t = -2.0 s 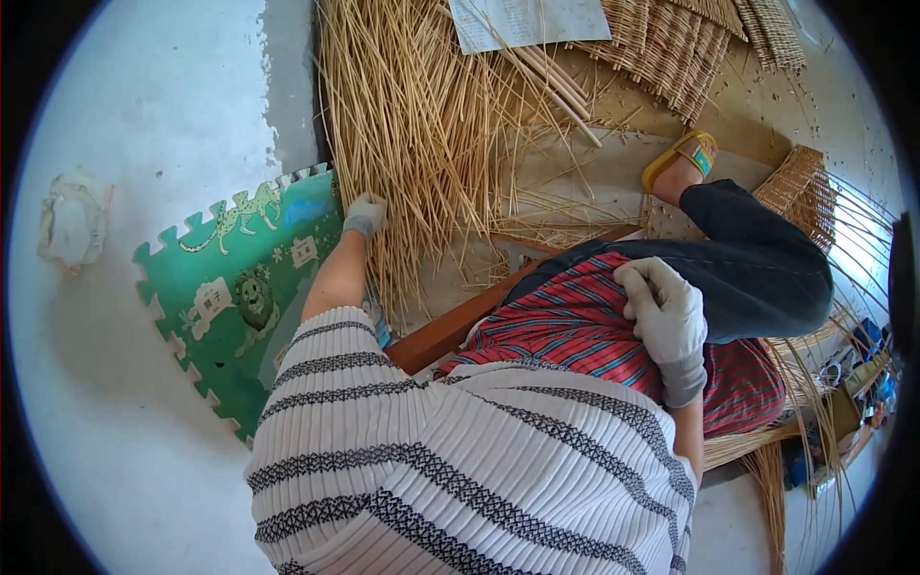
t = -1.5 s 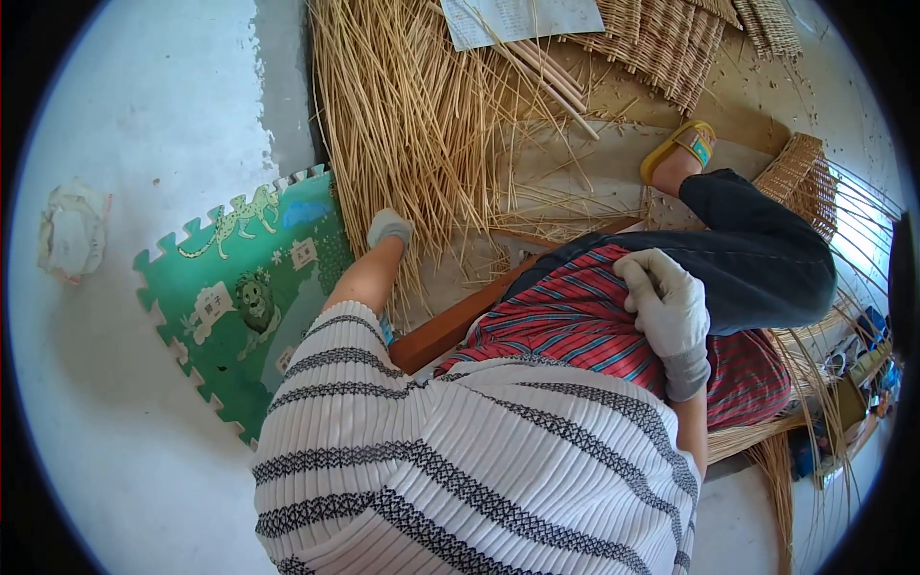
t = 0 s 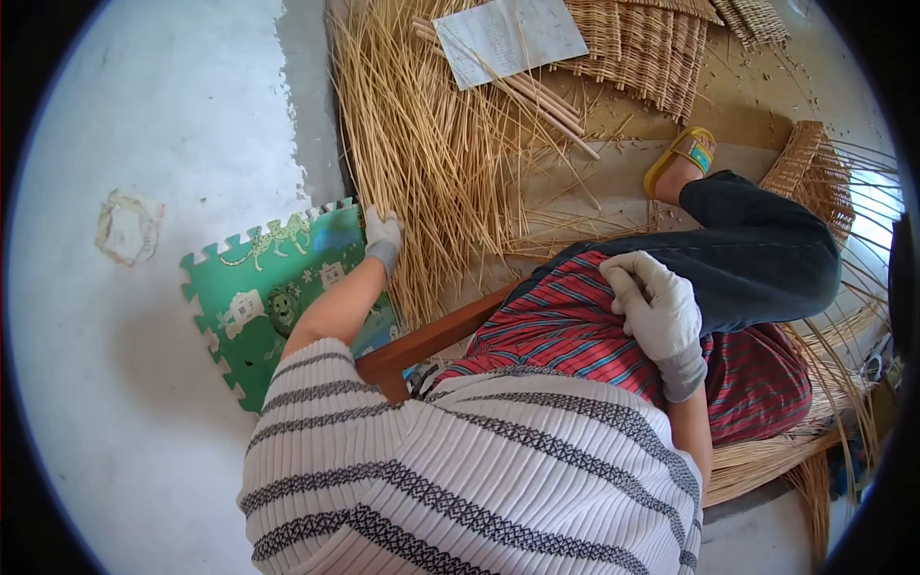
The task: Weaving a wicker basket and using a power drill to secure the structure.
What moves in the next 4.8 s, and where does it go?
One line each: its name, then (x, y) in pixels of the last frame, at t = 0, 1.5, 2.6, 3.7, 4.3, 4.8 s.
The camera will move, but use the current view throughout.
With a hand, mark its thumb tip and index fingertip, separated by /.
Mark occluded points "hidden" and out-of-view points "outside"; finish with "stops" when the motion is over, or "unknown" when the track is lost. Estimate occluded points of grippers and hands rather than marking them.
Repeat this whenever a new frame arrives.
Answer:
small bunch of wicker rods: hidden (640, 18) (656, 169) (656, 166) (635, 155) (642, 157)
left hand: (389, 212)/(380, 206) (658, 87)/(686, 82) (365, 224)/(354, 218) (397, 219)/(387, 211) (387, 195)/(384, 206) (389, 194)/(384, 195)
right hand: (617, 273)/(612, 271) (721, 232)/(721, 205) (653, 270)/(633, 271) (653, 259)/(636, 260) (640, 251)/(624, 254) (645, 254)/(627, 257)

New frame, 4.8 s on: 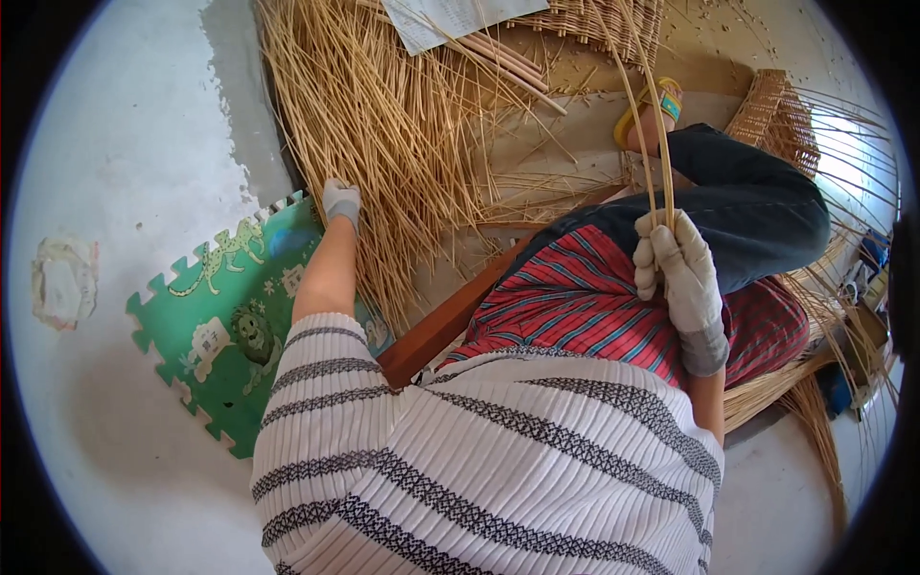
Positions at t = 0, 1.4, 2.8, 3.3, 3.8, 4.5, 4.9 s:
small bunch of wicker rods: (654, 122) (730, 14) hidden hidden (734, 445) (709, 383) (722, 394)
left hand: (349, 182)/(343, 184) (746, 138)/(757, 92) (787, 341)/(785, 338) (793, 327)/(791, 325) (757, 349)/(760, 334) (722, 228)/(703, 237) (722, 264)/(709, 271)
right hand: (665, 228)/(644, 231) (671, 248)/(680, 209) (543, 461)/(538, 460) (547, 472)/(536, 472) (730, 456)/(735, 447) (761, 252)/(774, 232) (741, 289)/(735, 288)

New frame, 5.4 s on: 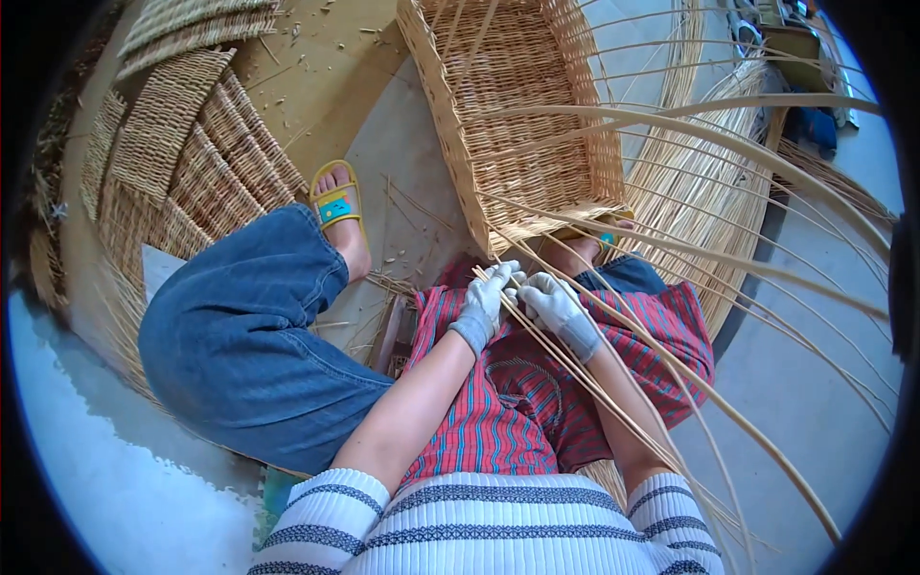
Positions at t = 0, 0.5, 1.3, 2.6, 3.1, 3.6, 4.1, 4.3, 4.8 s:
rectangular wicker basket: (515, 115) (515, 115) (515, 115) (515, 115) (477, 61) (493, 117) (503, 146) stops
small bunch of wicker rods: (592, 385) (591, 387) (583, 395) (601, 376) (603, 309) (599, 375) (598, 391) stops
left hand: (505, 265)/(516, 264) (503, 263)/(515, 264) (498, 267)/(507, 267) (491, 239)/(497, 242) (449, 217)/(466, 224) (473, 243)/(489, 261) (495, 273)/(507, 283) stops
right hand: (522, 291)/(523, 295) (514, 286)/(512, 294) (506, 269)/(500, 289) (497, 254)/(496, 271) (597, 147)/(608, 132) (575, 227)/(569, 216) (505, 301)/(507, 315) stops

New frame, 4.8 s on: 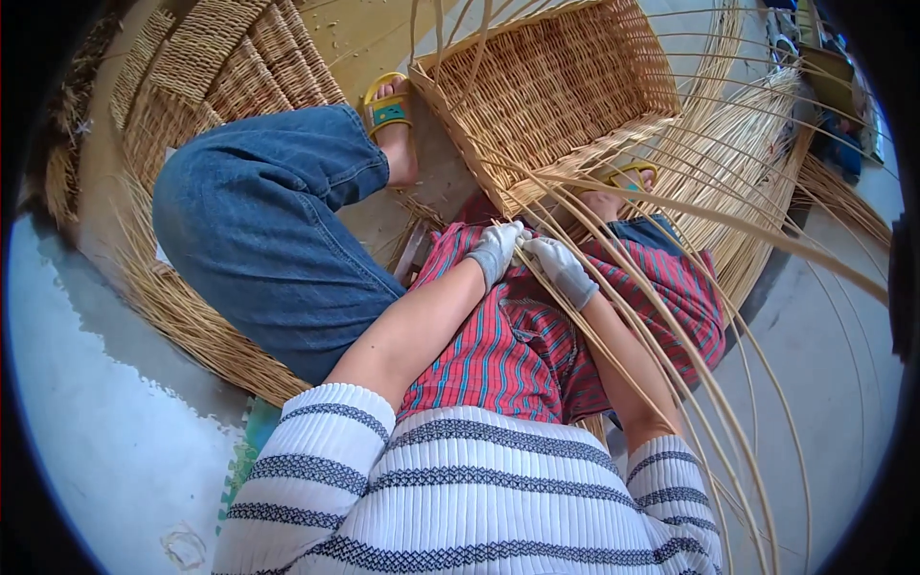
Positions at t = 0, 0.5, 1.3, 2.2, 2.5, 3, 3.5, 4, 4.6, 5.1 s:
rectangular wicker basket: (543, 101) (543, 101) (543, 101) (553, 3) (530, 20) (503, 40) stops
small bunch of wicker rods: (611, 356) (602, 366) (609, 378) (647, 279) (633, 310) (628, 332) (634, 329) (642, 323) (634, 329) (631, 336)
left hand: (519, 219)/(528, 232) (516, 224)/(524, 235) (512, 216)/(519, 223) (475, 145)/(500, 159) (522, 173)/(531, 193) (537, 186)/(554, 206) (550, 191)/(561, 195) (546, 182)/(559, 194) (548, 177)/(555, 189) (539, 180)/(549, 193)
right hand: (530, 240)/(530, 254) (520, 240)/(518, 251) (520, 235)/(518, 239) (705, 111)/(711, 114) (661, 152)/(664, 143) (547, 220)/(546, 230) (558, 199)/(554, 210) (563, 197)/(553, 215) (556, 184)/(550, 207) (544, 187)/(537, 208)

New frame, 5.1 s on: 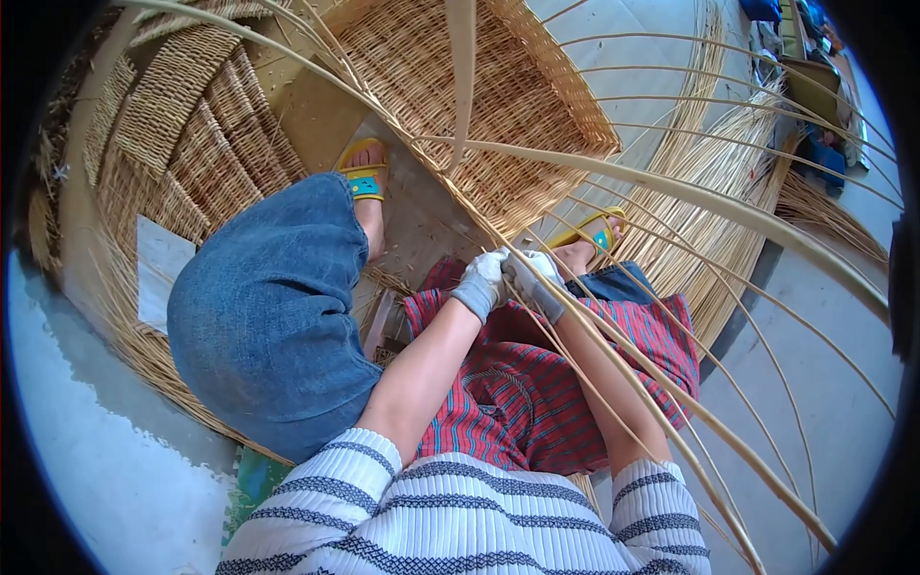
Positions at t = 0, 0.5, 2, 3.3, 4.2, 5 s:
rectangular wicker basket: (471, 101) (471, 99) (504, 127) (504, 127) (502, 114) (475, 149)
small bunch of wicker rods: (592, 388) (604, 324) (623, 415) (621, 408) hidden hidden
left hand: (503, 242)/(512, 254) (497, 228)/(509, 238) (532, 272)/(535, 286) (518, 259)/(528, 265) (515, 262)/(516, 255) (299, 248)/(332, 196)
right hand: (507, 250)/(501, 271) (585, 218)/(592, 203) (532, 284)/(532, 292) (516, 273)/(514, 275) (539, 269)/(536, 276) (606, 174)/(623, 174)

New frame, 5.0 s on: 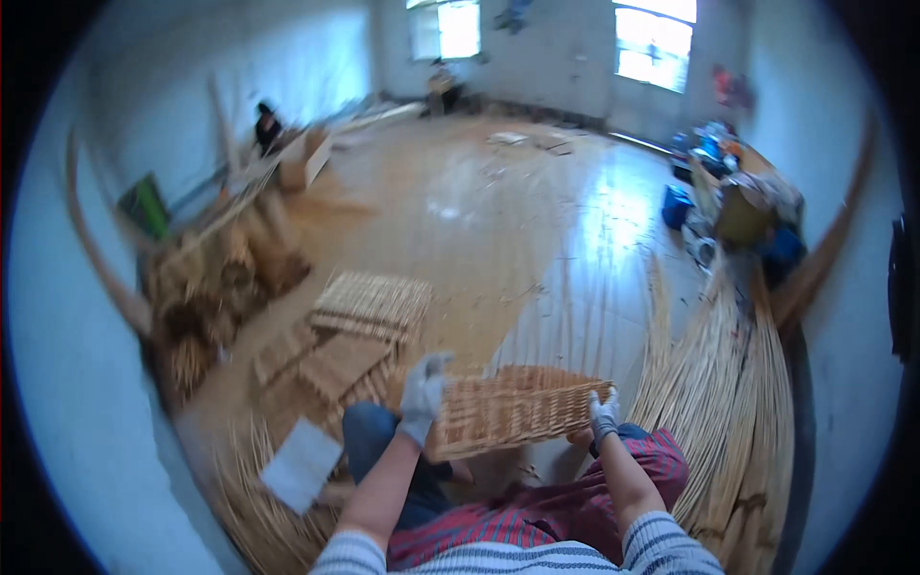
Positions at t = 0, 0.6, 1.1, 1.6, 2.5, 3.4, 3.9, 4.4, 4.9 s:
rectangular wicker basket: (517, 410) (499, 406) (516, 422) (525, 440) (527, 452) (519, 442) (526, 443) (519, 449) (527, 441)
left hand: (443, 360)/(450, 358) (440, 411)/(433, 395) (426, 410)/(415, 388) (437, 433)/(410, 399) (475, 412)/(474, 404) (482, 411)/(488, 411) (495, 410)/(496, 410) (528, 419)/(527, 425) (523, 390)/(524, 393)
right hand: (592, 394)/(609, 392) (620, 394)/(608, 409) (619, 430)/(630, 418) (638, 412)/(662, 346) (474, 375)/(472, 352) (532, 331)/(529, 324) (581, 444)/(573, 448) (569, 380)/(568, 358) (557, 446)/(562, 429)

